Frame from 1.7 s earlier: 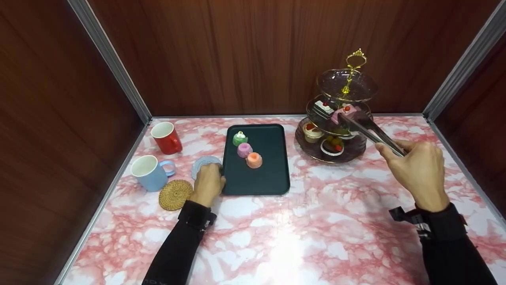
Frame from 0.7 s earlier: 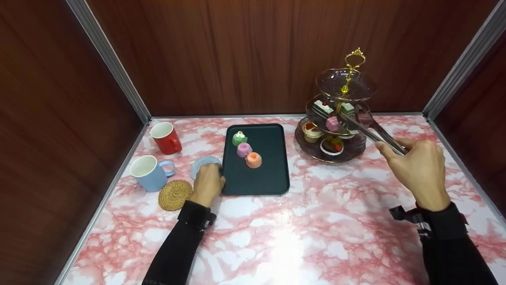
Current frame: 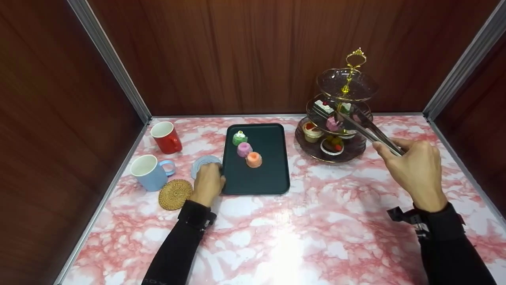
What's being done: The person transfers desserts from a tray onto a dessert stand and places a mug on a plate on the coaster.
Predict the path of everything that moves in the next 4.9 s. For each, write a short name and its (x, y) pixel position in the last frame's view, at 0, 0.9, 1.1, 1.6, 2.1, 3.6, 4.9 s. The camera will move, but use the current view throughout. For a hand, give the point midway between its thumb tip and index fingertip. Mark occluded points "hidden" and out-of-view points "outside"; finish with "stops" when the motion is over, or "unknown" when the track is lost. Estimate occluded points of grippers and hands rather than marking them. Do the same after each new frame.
metal serving tongs: (373, 133) (372, 128) (373, 128) (378, 132) (376, 130) (302, 144) (277, 162)
right hand: (386, 139) (383, 132) (384, 133) (390, 135) (386, 135) (317, 147) (289, 167)

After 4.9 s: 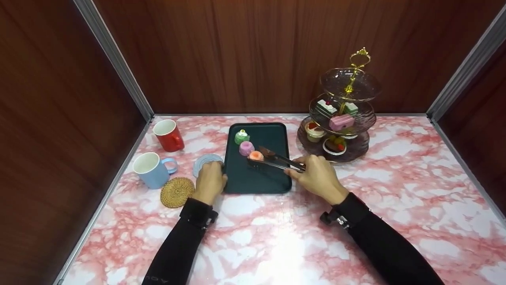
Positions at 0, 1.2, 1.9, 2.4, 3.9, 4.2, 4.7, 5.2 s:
metal serving tongs: (280, 162) (285, 157) (298, 138) (316, 119) (350, 92) (352, 92) (352, 92) (331, 97)
small round orange cake: (255, 157) (258, 150) (270, 126) (287, 101) (334, 74) (337, 78) stops
right hand: (293, 167) (296, 162) (311, 143) (330, 125) (362, 96) (361, 97) (359, 97) (345, 105)

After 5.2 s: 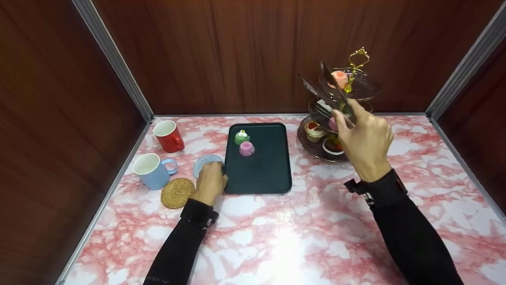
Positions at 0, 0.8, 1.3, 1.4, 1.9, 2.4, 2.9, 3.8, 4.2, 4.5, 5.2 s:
metal serving tongs: (330, 97) (296, 131) (281, 142) (280, 145) (270, 150) (267, 152) (268, 153) (280, 147) (290, 142) (306, 136) (336, 122)
small round purple-pink cake: (247, 148) (247, 148) (247, 148) (247, 148) (247, 148) (247, 148) (246, 148) (254, 140) (262, 131) (274, 121) (302, 99)
right hand: (344, 104) (308, 134) (295, 146) (293, 148) (284, 152) (280, 156) (281, 156) (292, 152) (304, 147) (319, 142) (351, 130)

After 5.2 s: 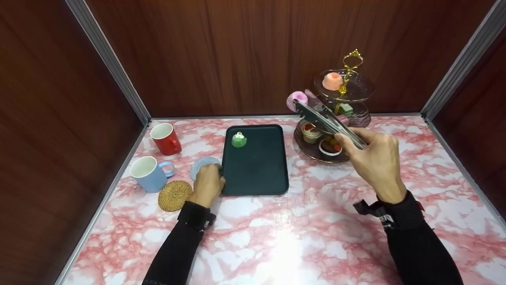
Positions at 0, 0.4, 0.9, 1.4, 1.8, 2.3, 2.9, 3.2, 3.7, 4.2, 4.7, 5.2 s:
metal serving tongs: (330, 123) (351, 115) (378, 107) (391, 102) (389, 96) (383, 93) (388, 97) (388, 96) (384, 101) (369, 106) (351, 110) (321, 126)
small round purple-pink cake: (297, 101) (316, 89) (347, 79) (361, 79) (361, 77) (355, 79) stops
right hand: (346, 131) (366, 124) (392, 117) (405, 111) (406, 102) (394, 96) (401, 100) (402, 101) (397, 108) (386, 118) (364, 123) (335, 134)

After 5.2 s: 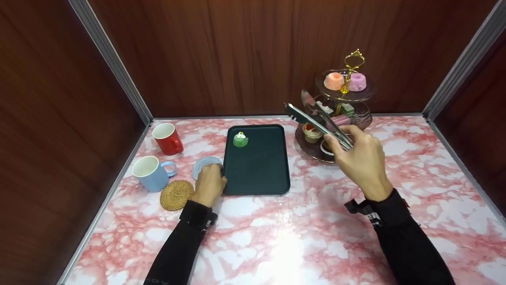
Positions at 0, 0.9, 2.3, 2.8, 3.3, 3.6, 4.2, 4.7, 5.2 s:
metal serving tongs: (323, 124) (286, 141) (261, 145) (259, 145) (259, 145) (257, 144) (259, 145) (266, 146) (271, 148)
right hand: (337, 132) (300, 147) (274, 151) (272, 151) (272, 152) (271, 151) (272, 152) (278, 151) (285, 153)

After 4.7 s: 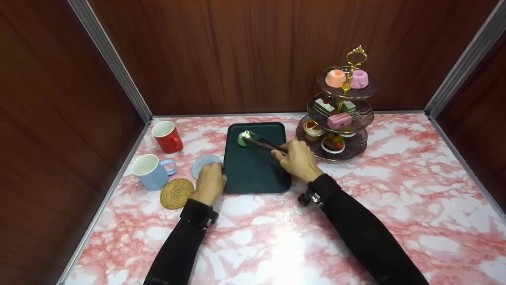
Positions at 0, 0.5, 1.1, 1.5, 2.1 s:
metal serving tongs: (266, 144) (272, 146) (283, 140) (297, 135) (319, 126)
small green cake with white topping: (245, 139) (248, 137) (255, 128) (267, 120) (286, 106)
right hand: (279, 149) (286, 151) (297, 146) (312, 144) (332, 134)

